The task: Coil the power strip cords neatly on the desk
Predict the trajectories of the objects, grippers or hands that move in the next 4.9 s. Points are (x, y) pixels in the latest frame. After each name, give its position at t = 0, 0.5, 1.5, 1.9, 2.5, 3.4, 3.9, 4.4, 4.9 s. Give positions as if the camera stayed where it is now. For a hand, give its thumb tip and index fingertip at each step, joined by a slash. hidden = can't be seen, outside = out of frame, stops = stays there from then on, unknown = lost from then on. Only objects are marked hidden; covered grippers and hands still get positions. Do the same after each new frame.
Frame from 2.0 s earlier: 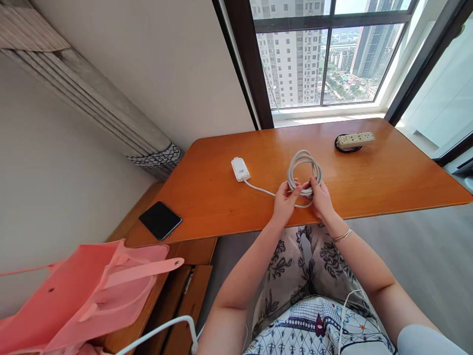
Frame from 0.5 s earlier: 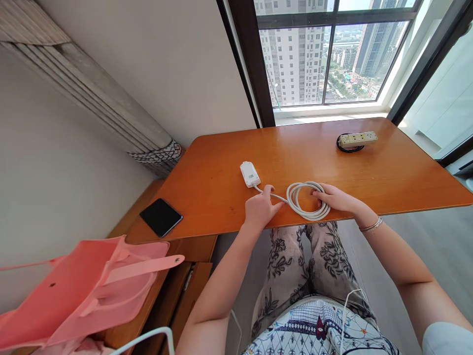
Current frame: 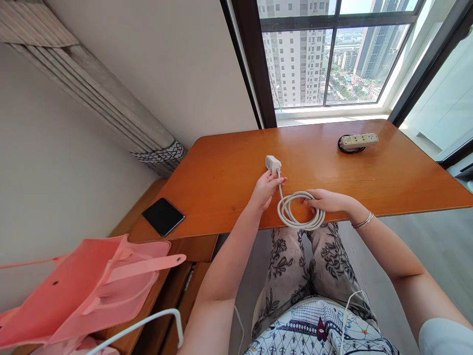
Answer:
white power strip with cord: (273, 165) (319, 174) (306, 174) (322, 185) (310, 182) (305, 178) (304, 179) (300, 181) (307, 187)
left hand: (282, 178)/(278, 168) (302, 192)/(307, 177) (296, 181)/(301, 179) (297, 172)/(298, 171) (289, 172)/(293, 169) (291, 171)/(293, 174) (290, 172)/(292, 170) (284, 173)/(286, 166) (290, 174)/(288, 170)
right hand: (303, 204)/(301, 205) (304, 194)/(301, 195) (304, 181)/(307, 172) (293, 172)/(306, 178) (296, 169)/(301, 170) (303, 169)/(311, 170) (304, 169)/(305, 170) (300, 177)/(301, 168) (305, 175)/(300, 171)

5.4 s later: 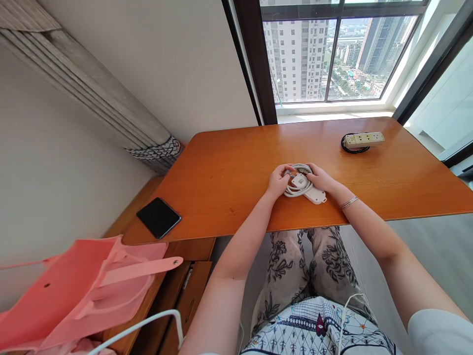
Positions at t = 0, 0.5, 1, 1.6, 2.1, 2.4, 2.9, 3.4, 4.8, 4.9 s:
left hand: (288, 176)/(293, 172) (288, 176)/(293, 171) (289, 178)/(291, 173) (291, 173)/(289, 164) (290, 170)/(288, 165) (290, 169)/(289, 162) (291, 166)/(289, 166) (287, 171)/(288, 163) (288, 165)/(284, 170) (288, 166)/(284, 171)

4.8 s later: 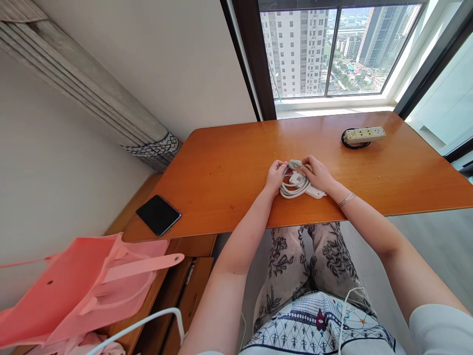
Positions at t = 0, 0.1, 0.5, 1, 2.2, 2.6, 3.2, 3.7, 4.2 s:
white power strip with cord: (307, 185) (307, 185) (308, 186) (309, 186) (310, 186) (311, 186) (310, 187) (302, 174) (305, 172)
left hand: (287, 162)/(284, 166) (288, 162)/(283, 167) (286, 166)/(280, 163) (288, 170)/(283, 165) (280, 183)/(293, 173) (283, 183)/(294, 176) (284, 182)/(296, 174) (292, 183)/(292, 169) (294, 173)/(289, 173)
right hand: (299, 167)/(301, 166) (300, 167)/(302, 166) (301, 164)/(304, 162) (299, 171)/(300, 161) (304, 172)/(301, 156) (303, 170)/(298, 173) (316, 205)/(302, 180) (310, 167)/(305, 167) (311, 161)/(309, 157)

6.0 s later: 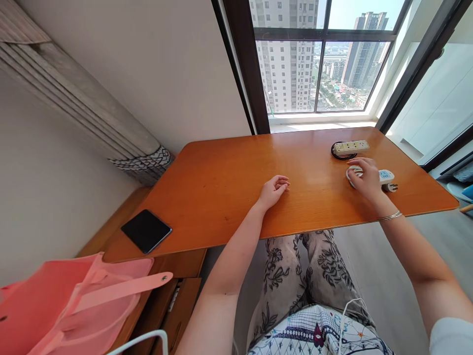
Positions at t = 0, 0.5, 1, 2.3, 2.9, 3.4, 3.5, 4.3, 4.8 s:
left hand: (287, 185)/(286, 182) (277, 188)/(280, 183) stops
right hand: (348, 171)/(345, 167) (292, 189)/(289, 187) (293, 191)/(290, 190) (294, 193)/(290, 191) (294, 197)/(290, 193) (293, 198)/(289, 193) (293, 198)/(289, 193) (292, 198)/(289, 193) (308, 185)/(302, 176)

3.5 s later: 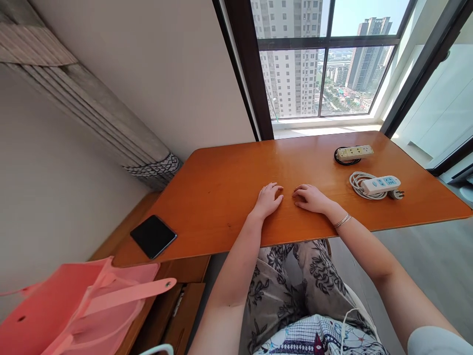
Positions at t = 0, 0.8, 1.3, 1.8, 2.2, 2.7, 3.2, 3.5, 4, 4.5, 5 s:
white power strip with cord: (380, 184) (380, 184) (380, 184) (380, 184) (373, 186) (326, 185) (319, 162) (323, 164) (339, 167) (339, 163) (384, 162)
left hand: (281, 195)/(283, 190) (281, 196)/(283, 190) (281, 196)/(283, 190) (281, 196)/(283, 189) (282, 196)/(283, 189) (282, 195)/(283, 188) (279, 188)/(280, 177) (280, 185)/(279, 179) (244, 183)/(236, 172) (238, 182)/(233, 175) (237, 179)/(235, 177)
right hand: (296, 203)/(292, 198) (295, 204)/(292, 199) (310, 191)/(305, 182) (368, 198)/(365, 168) (370, 197)/(361, 176) (323, 192)/(319, 174) (307, 167)/(309, 161) (313, 166)/(315, 162) (339, 153)/(339, 156) (331, 158)/(338, 154) (381, 150)/(391, 146)

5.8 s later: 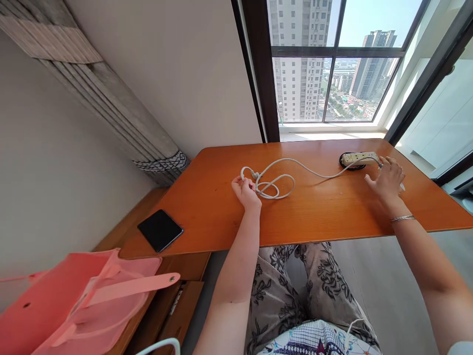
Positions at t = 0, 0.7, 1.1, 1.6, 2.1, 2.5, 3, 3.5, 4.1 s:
white power strip with cord: (398, 179) (392, 172) stops
left hand: (246, 175)/(242, 179) (257, 173)/(256, 176) (244, 179)/(242, 179) (235, 183)/(233, 180) (218, 186)/(217, 186) (213, 189)/(212, 191) (266, 181)/(254, 165) (288, 191)/(287, 174) (279, 183)/(280, 180)
right hand: (365, 175)/(377, 158) (312, 176)/(308, 173) (332, 182)/(329, 179) (352, 165)/(348, 166) (388, 167)/(386, 169) (410, 181)/(407, 185) (359, 168)/(371, 161) (311, 188)/(307, 185) (317, 147)/(315, 150)

